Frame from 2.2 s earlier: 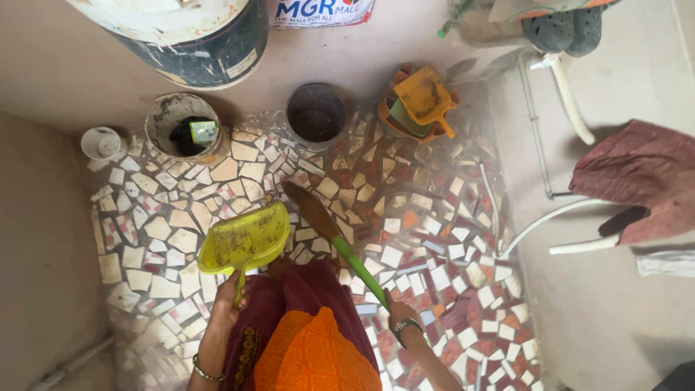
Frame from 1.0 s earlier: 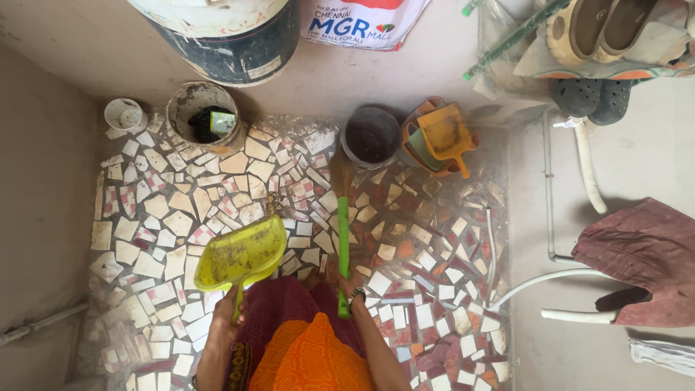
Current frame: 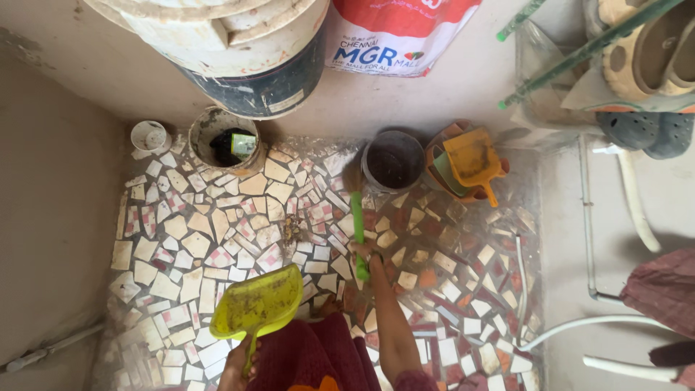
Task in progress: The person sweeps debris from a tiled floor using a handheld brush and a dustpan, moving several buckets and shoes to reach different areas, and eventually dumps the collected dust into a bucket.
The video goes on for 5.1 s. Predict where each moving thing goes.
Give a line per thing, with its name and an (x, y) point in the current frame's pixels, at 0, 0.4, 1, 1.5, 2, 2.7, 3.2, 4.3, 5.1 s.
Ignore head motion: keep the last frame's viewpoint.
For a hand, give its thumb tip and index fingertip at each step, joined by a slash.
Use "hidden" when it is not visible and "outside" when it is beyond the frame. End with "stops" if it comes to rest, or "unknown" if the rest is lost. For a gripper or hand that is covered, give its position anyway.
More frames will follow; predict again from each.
yellow-green dustpan: (258, 304) (255, 301) (260, 302) (265, 294) (281, 271) (270, 245) (272, 254) (278, 252) (292, 239)
grass broom with green handle: (356, 200) (339, 197) (343, 213) (355, 231) (353, 234) (371, 206) (376, 203) (364, 250) (404, 287)
left hand: (248, 330)/(260, 344) (246, 327)/(258, 340) (250, 333)/(262, 346) (254, 322)/(266, 336) (275, 299)/(285, 308) (261, 269)/(269, 277) (257, 276)/(262, 286) (266, 274)/(269, 283) (277, 264)/(282, 270)
right hand: (350, 246)/(355, 236) (360, 257)/(367, 244) (373, 276)/(380, 260) (363, 299)/(372, 298) (362, 265)/(353, 273) (379, 245)/(388, 238) (395, 241)/(396, 221) (387, 290)/(389, 263) (439, 355)/(440, 327)

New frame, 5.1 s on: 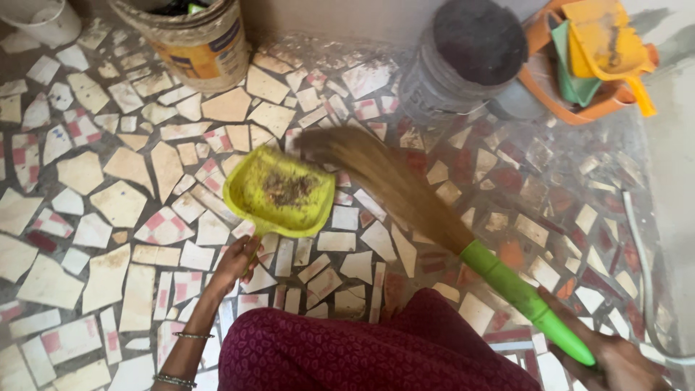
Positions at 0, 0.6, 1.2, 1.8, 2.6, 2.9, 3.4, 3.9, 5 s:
yellow-green dustpan: (279, 194) outside outside outside outside outside (434, 11) (146, 115) (110, 162)
grass broom with green handle: (472, 252) (642, 175) (655, 134) (641, 169) (679, 245) (693, 270) (595, 249) (419, 247) (386, 270)
left hand: (256, 236)/(263, 249) (431, 22)/(414, 49) (489, 16)/(487, 15) (475, 28)/(475, 24) (472, 37)/(472, 33) (471, 46)/(470, 39) (409, 44)/(395, 55) (139, 192)/(157, 199) (107, 238)/(127, 242)
right hand: (564, 353)/(552, 305) (684, 307)/outside outside outside outside outside (621, 369)/(652, 330) (476, 320)/(471, 283) (448, 318)/(438, 284)

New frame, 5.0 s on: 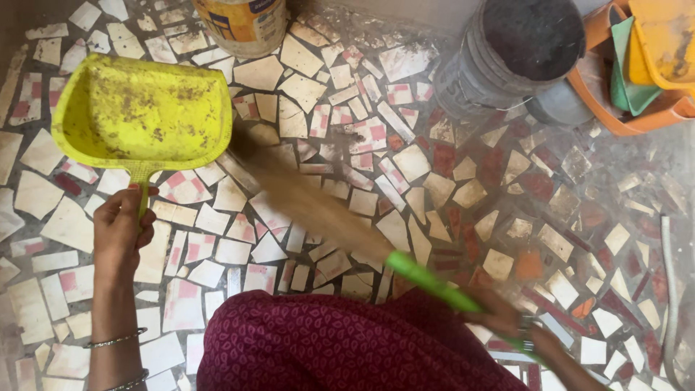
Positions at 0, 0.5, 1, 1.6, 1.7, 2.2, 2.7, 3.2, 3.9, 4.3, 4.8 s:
yellow-green dustpan: (142, 115) (162, 116) (168, 126) (202, 133) (207, 134) (235, 157) (291, 187) (291, 182) stops
grass broom with green handle: (395, 260) (378, 223) (327, 202) (418, 269) (432, 259) (465, 234) (415, 230) (455, 159) (454, 241) (437, 234) (465, 131)
left hand: (132, 188)/(151, 195) (149, 185)/(169, 193) (158, 189)/(175, 194) (186, 190)/(202, 196) (191, 190)/(207, 197) (208, 207)/(221, 216) (261, 213)/(264, 226) (263, 208)/(266, 223) stops
right hand: (451, 318)/(446, 282) (417, 271)/(416, 257) (365, 242)/(365, 235) (467, 315)/(469, 295) (481, 305)/(483, 284) (506, 298)/(513, 265) (447, 292)/(452, 264) (497, 214)/(492, 180) (539, 319)/(511, 266) (516, 292)/(484, 249) (508, 184)/(505, 143)

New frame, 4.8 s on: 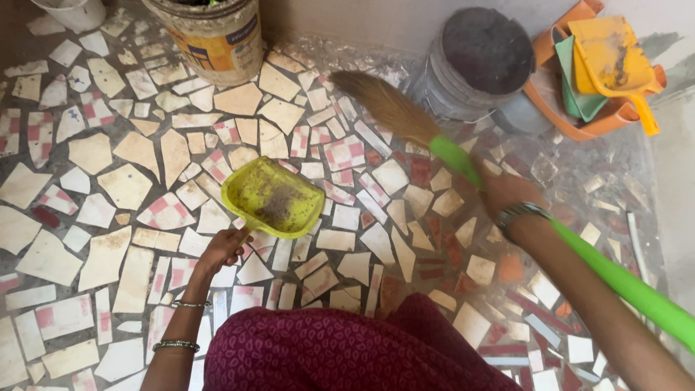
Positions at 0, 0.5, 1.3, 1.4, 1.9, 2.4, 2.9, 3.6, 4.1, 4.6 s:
yellow-green dustpan: (273, 199) (273, 200) (271, 213) (278, 204) (413, 40) outside (521, 36) (419, 38) (243, 68) (185, 53)
grass broom with green handle: (439, 144) (425, 223) (455, 258) (474, 248) (482, 256) (475, 266) (479, 268) (453, 291) (432, 239) (320, 285)
left hand: (247, 227)/(250, 242) (247, 228)/(252, 242) (239, 245)/(242, 258) (241, 240)/(246, 251) (370, 70)/(350, 89) (502, 43)/(503, 46) (488, 63)/(483, 68) (379, 14)/(368, 39) (199, 76)/(206, 96) (135, 76)/(153, 94)
right hand: (481, 192)/(476, 154) (500, 282)/(478, 231) (521, 338)/(517, 285) (532, 336)/(536, 285) (514, 321)/(521, 276) (507, 338)/(515, 295) (511, 339)/(520, 299) (521, 354)/(519, 318) (495, 270)/(492, 241) (383, 308)/(380, 287)

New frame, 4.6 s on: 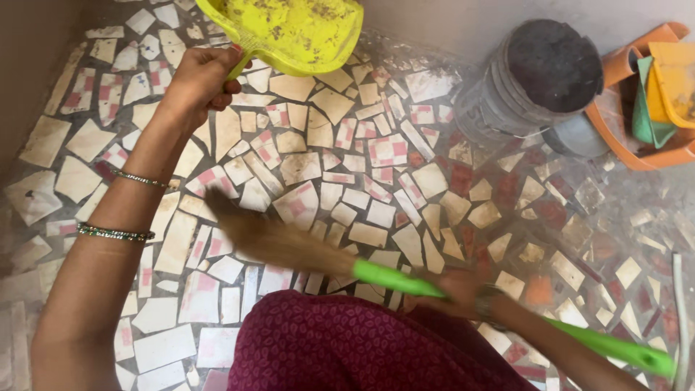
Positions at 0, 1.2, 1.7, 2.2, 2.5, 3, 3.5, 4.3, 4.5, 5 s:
yellow-green dustpan: (282, 30) outside (170, 73) (237, 230) (250, 240) (290, 203) (333, 172) (331, 194) (342, 197) (368, 206)
grass broom with green handle: (362, 269) (293, 216) (301, 152) (356, 240) (416, 221) (491, 288) (456, 229) (466, 270) (523, 292) (605, 298)
left hand: (236, 47)/(246, 66) (186, 58)/(210, 74) (162, 178)/(196, 180) (249, 325)/(272, 313) (268, 340)/(292, 324) (309, 307)/(326, 299) (351, 267)/(364, 260) (344, 279)/(356, 275) unknown
right hand: (421, 302)/(419, 283) (402, 293)/(390, 270) (374, 249)/(371, 242) (451, 349)/(442, 322) (495, 316)/(488, 291) (631, 361)/(617, 345) (580, 343)/(577, 330) outside/(587, 370) outside/(640, 378) outside

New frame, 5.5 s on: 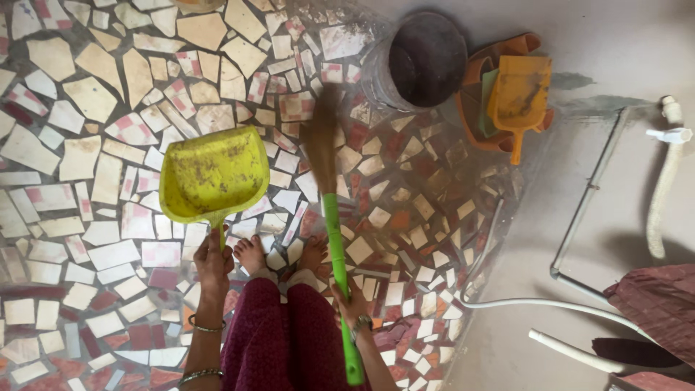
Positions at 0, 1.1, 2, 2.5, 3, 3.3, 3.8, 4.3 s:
yellow-green dustpan: (214, 176) (216, 180) (257, 172) (263, 162) stops
grass broom with green handle: (329, 200) (343, 112) (363, 113) (362, 173) (347, 214) (365, 199) (337, 131) (365, 190)
left hand: (214, 230)/(228, 228) (216, 230)/(228, 228) (250, 204)/(252, 209) (256, 196)/(255, 202) (254, 197)/(252, 203) stops
right hand: (334, 288)/(345, 274) (344, 190)/(349, 191) (379, 175)/(387, 157) (379, 235)/(392, 212) (381, 271)/(381, 241) (392, 262)/(403, 236) (363, 185)/(368, 173) (388, 256)/(398, 226)

